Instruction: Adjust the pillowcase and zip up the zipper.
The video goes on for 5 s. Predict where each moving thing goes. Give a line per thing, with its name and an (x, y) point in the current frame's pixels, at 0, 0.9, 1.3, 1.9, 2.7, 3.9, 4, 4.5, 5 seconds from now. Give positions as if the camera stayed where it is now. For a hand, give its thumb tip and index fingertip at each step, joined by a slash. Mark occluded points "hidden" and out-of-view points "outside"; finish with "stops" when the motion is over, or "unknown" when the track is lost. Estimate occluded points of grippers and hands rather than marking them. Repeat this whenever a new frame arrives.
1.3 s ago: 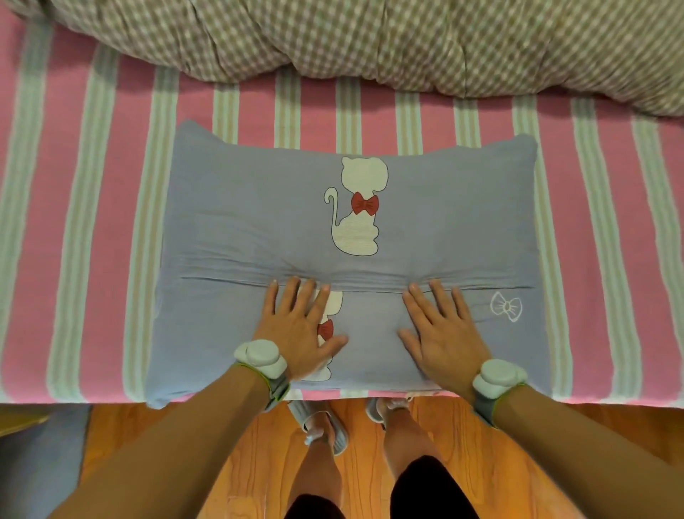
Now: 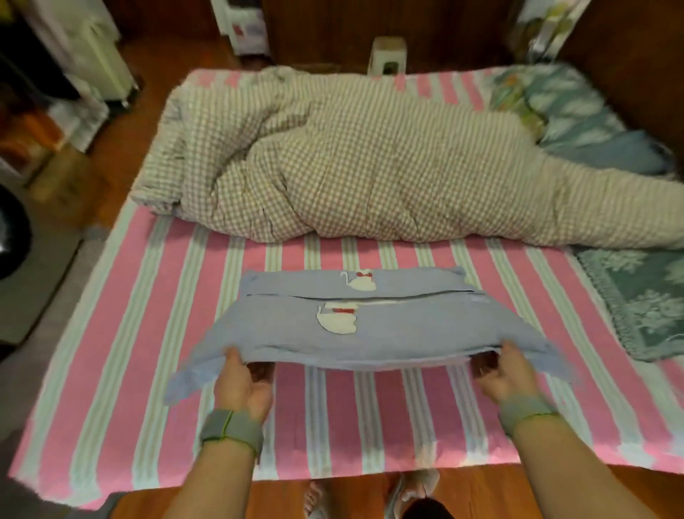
blue pillow in cat-print pillowcase: (361, 316) (345, 289) (351, 318) (365, 323) (359, 332) (359, 331) (365, 324) (354, 334) (347, 343)
left hand: (233, 337)/(244, 330) (322, 228)/(309, 218) (282, 421)/(284, 428) (234, 397)/(235, 407) (243, 322)/(232, 313) (313, 305)/(296, 289) (349, 358)/(339, 335) (236, 425)/(246, 435) (203, 449)/(183, 446)
right hand: (498, 334)/(494, 330) (487, 221)/(477, 203) (437, 396)/(433, 409) (472, 390)/(489, 391) (357, 347)/(368, 327) (399, 289)/(406, 273) (371, 352)/(371, 331) (446, 395)/(446, 420) (465, 436)/(456, 431)

